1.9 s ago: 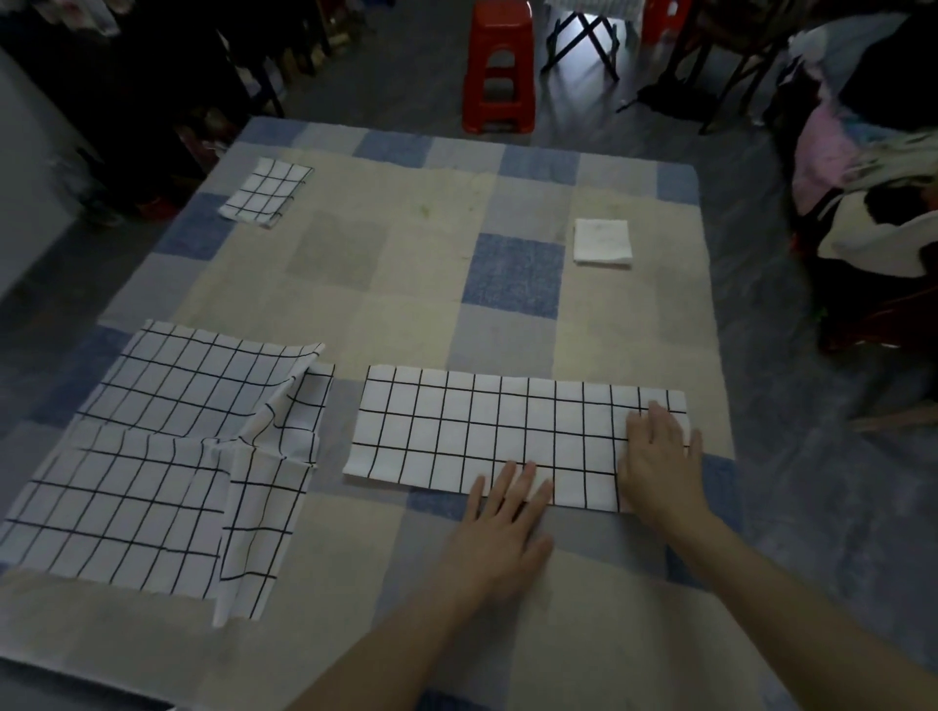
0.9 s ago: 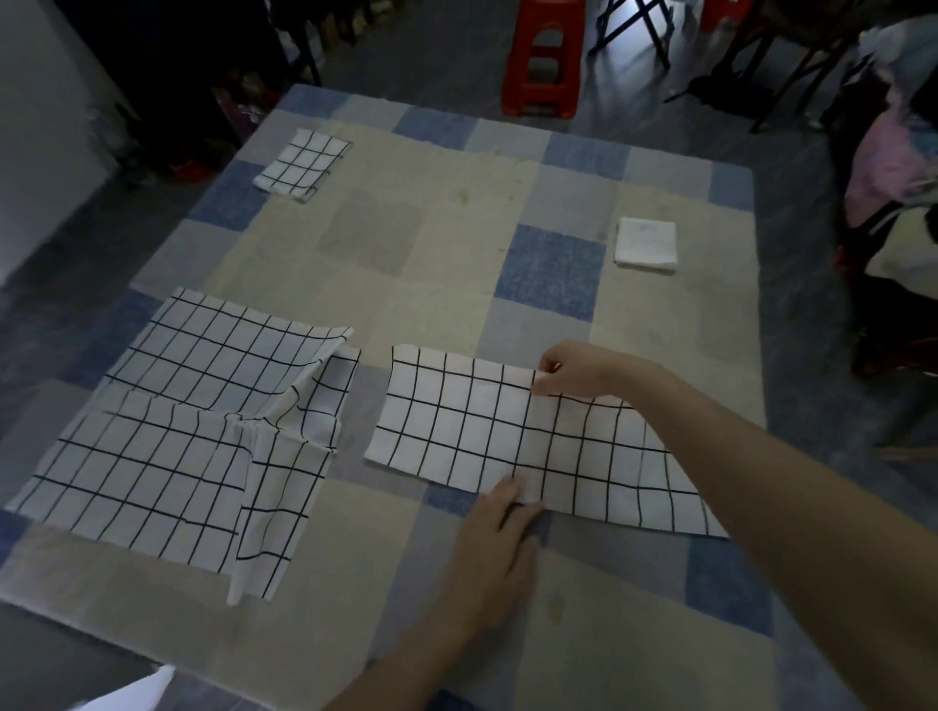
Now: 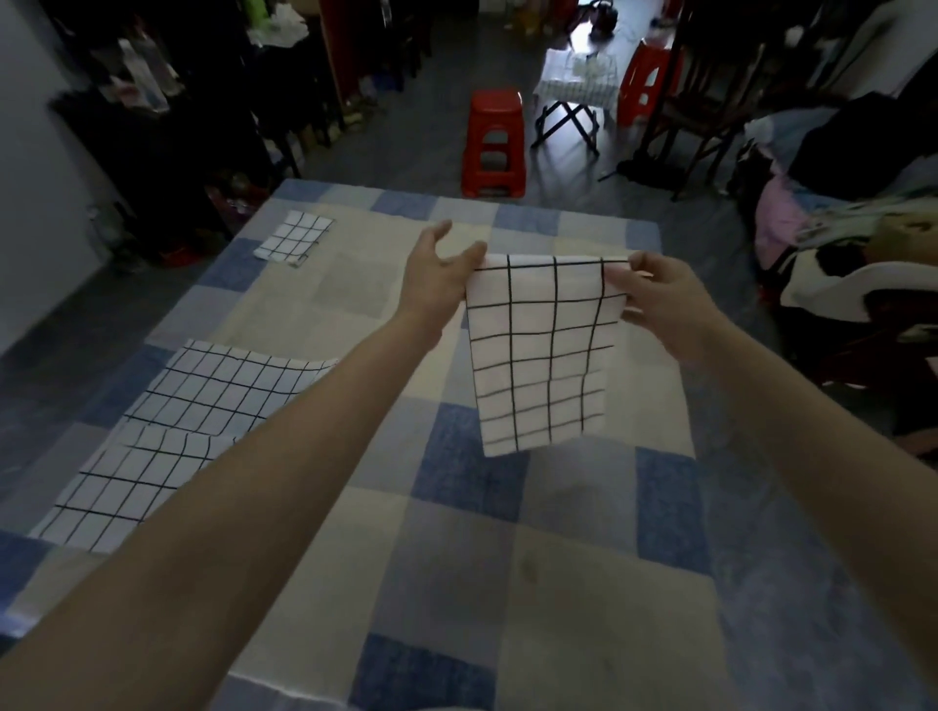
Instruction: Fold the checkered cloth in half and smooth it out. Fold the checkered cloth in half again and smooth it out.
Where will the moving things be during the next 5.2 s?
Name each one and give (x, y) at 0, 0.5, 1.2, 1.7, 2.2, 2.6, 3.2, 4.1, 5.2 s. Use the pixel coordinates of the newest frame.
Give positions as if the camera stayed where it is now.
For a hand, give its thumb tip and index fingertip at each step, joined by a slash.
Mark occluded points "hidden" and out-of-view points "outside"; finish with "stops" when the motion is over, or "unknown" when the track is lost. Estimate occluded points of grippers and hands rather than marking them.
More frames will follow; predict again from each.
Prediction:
white checkered cloth: (542, 349) (528, 500) (534, 505) (535, 498) (533, 494) (533, 494) (533, 494) (537, 461) (534, 457)
left hand: (480, 245)/(449, 230) (472, 552)/(468, 495) (471, 526)/(468, 495) (487, 556)/(508, 526) (514, 566)/(528, 521) (513, 566)/(524, 527) (479, 575)/(491, 537) (481, 477)/(472, 446) (489, 470)/(509, 451)
right hand: (605, 269)/(621, 276) (579, 581)/(597, 595) (584, 546)/(601, 568) (585, 536)/(592, 557) (576, 511)/(585, 510) (506, 527)/(510, 489) (582, 538)/(583, 507) (589, 488)/(592, 490) (520, 460)/(524, 432)

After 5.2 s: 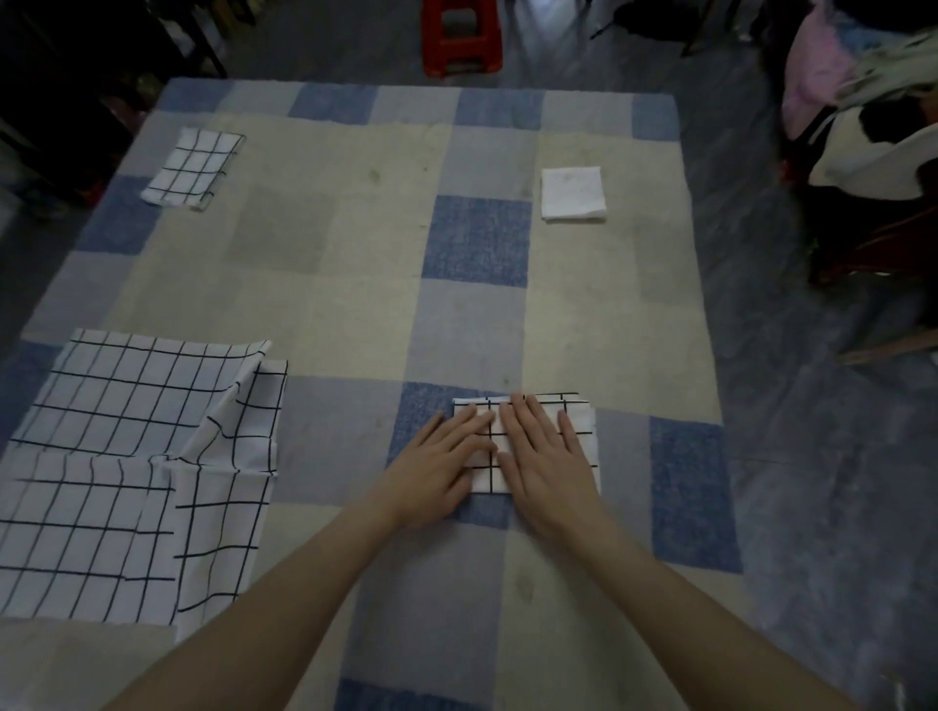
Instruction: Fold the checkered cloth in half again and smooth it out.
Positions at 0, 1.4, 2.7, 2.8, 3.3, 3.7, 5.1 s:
white checkered cloth: (525, 443) (522, 447) (562, 381) (580, 373) (576, 344) (570, 346) (451, 406)
left hand: (469, 468)/(493, 438) (511, 482)/(482, 406) (494, 483)/(487, 420) (493, 483)/(488, 422) (493, 485)/(488, 424) (489, 484)/(488, 424) (10, 606)/(8, 544)
right hand: (506, 450)/(510, 410) (515, 419)/(529, 387) (590, 355)/(598, 365) (614, 354)/(621, 362) (611, 333)/(615, 340) (587, 380)/(587, 364) (142, 496)/(143, 546)

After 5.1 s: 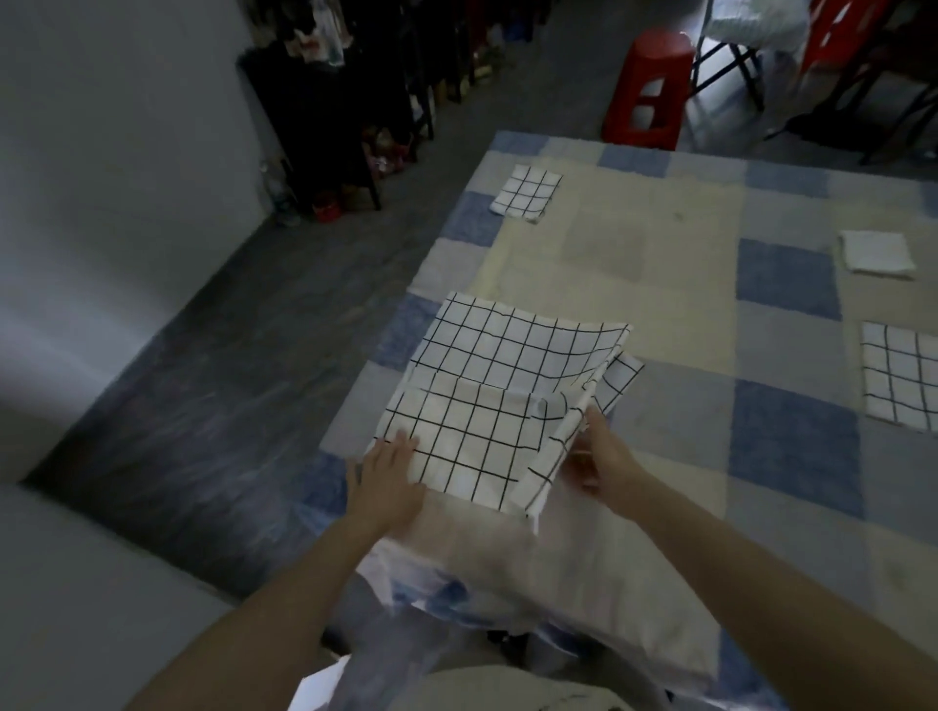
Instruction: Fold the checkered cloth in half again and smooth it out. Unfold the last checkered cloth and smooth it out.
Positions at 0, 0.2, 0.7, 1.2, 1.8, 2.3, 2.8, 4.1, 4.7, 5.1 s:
white checkered cloth: (498, 403) (496, 403) (494, 403) (532, 427) (534, 434) (526, 442) (530, 454) (550, 428) (550, 428) (560, 385)
left hand: (419, 480)/(415, 434) (416, 479)/(415, 434) (413, 477)/(417, 436) (407, 465)/(414, 443) (416, 474)/(413, 461) (422, 438)/(407, 462) (478, 469)/(490, 421) (560, 402)/(569, 372) (483, 340)/(480, 301) (488, 287)/(482, 287)
right hand: (586, 408)/(556, 452) (592, 401)/(560, 440) (580, 444)/(589, 451) (689, 466)/(711, 455) (689, 526)/(655, 503) (685, 535)/(670, 544) (668, 462)/(677, 468) (582, 408)/(586, 372) (662, 384)/(668, 334) (681, 325)/(687, 321)

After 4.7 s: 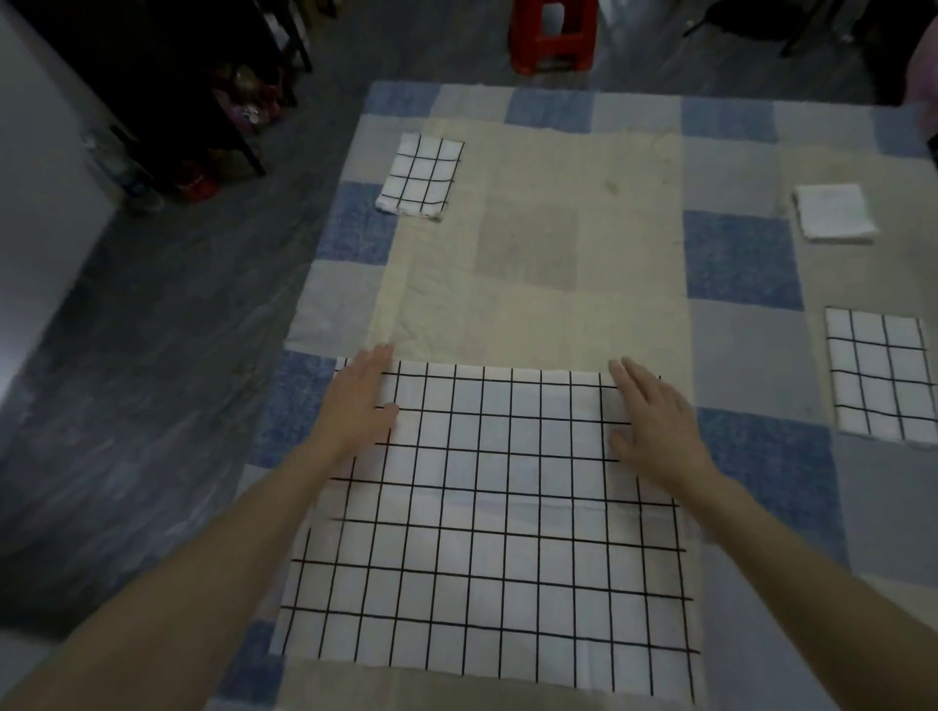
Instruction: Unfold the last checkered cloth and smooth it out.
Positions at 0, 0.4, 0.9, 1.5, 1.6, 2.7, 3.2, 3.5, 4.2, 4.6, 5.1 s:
white checkered cloth: (492, 516) (496, 468) (533, 370) (508, 541) (509, 564) (520, 512) (520, 512) (520, 512) (520, 512) (520, 512) (517, 498)
left hand: (393, 406)/(382, 350) (385, 342)/(377, 344) (327, 330)/(338, 319) (322, 687)/(367, 636) (346, 705)/(379, 630) (516, 475)/(512, 427) (515, 417)/(513, 374) (422, 383)/(401, 350) (410, 408)/(404, 369) (466, 550)/(474, 501) (354, 624)/(363, 591)
right hand: (617, 434)/(617, 369) (633, 362)/(638, 354) (790, 388)/(790, 371) outside outside (556, 475)/(575, 427) (581, 413)/(592, 365) (648, 394)/(670, 356) (667, 425)/(688, 392) (595, 550)/(595, 500) (640, 667)/(634, 612)

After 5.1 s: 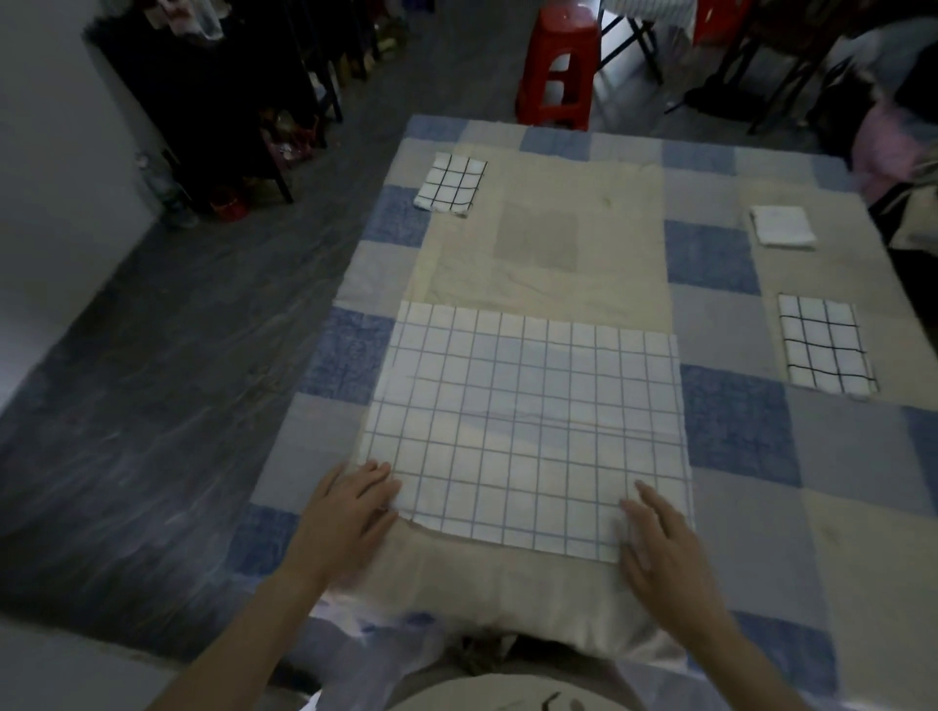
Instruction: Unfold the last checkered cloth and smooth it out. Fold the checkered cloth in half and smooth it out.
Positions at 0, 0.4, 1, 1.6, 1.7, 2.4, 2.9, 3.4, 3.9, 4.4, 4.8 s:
white checkered cloth: (528, 425) (529, 417) (530, 413) (539, 375) (547, 375) (537, 368) stops
left hand: (394, 499)/(395, 492) (389, 480)/(376, 487) (366, 465)/(366, 471) (412, 323)/(399, 311) (438, 321)/(429, 303) (502, 359)/(492, 328) (504, 354)/(494, 322) (501, 353)/(494, 322) (492, 372)/(485, 329) stops
right hand: (631, 557)/(626, 511) (603, 572)/(615, 544) (679, 500)/(690, 519) (660, 353)/(672, 365) (657, 354)/(664, 354) (596, 375)/(607, 345) (594, 373)/(609, 341) (594, 375)/(608, 341) (640, 368)/(659, 344) (482, 348)/(487, 321) (625, 384)/(640, 356)

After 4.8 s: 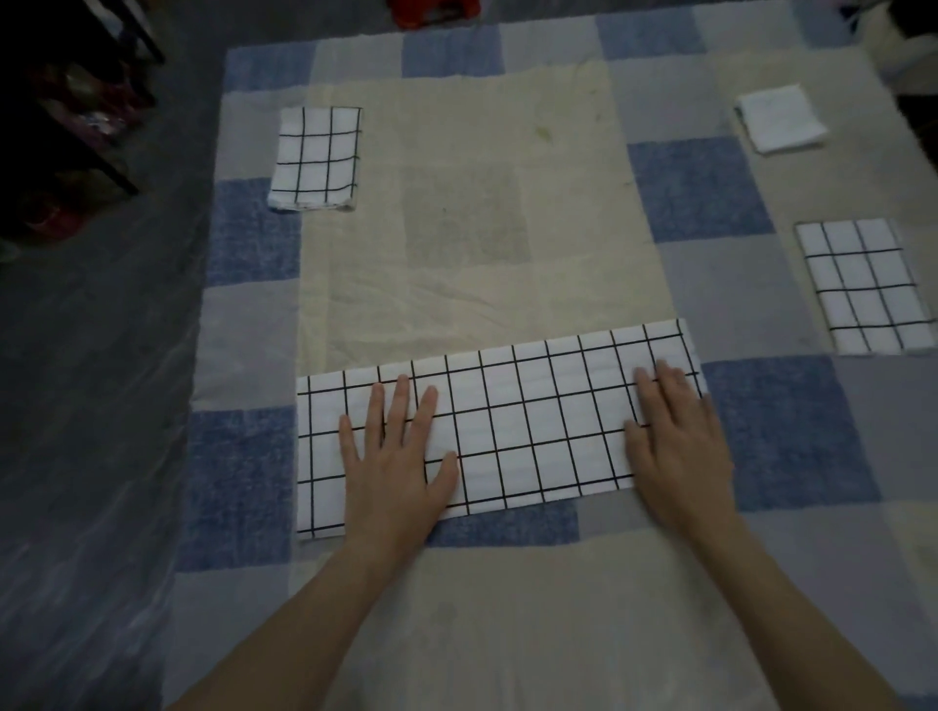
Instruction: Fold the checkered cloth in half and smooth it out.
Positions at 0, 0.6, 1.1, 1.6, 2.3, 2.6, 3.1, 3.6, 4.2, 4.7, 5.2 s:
white checkered cloth: (506, 428) (506, 428) (506, 428) (506, 428) (530, 440) (630, 408) (824, 232) (538, 439) (554, 481) (515, 432) (504, 416)
left hand: (447, 456)/(425, 391) (286, 496)/(269, 449) (575, 508)/(529, 454) (589, 503)/(536, 440) (487, 458)/(465, 414) (523, 424)/(543, 326) (664, 199)/(668, 170) (493, 531)/(516, 531) (467, 469)/(476, 425) (428, 462)/(425, 411) (432, 456)/(420, 405)
right hand: (636, 422)/(646, 372) (649, 423)/(664, 371) (648, 424)/(662, 374) (700, 456)/(731, 464) (711, 401)/(707, 407) outside unknown

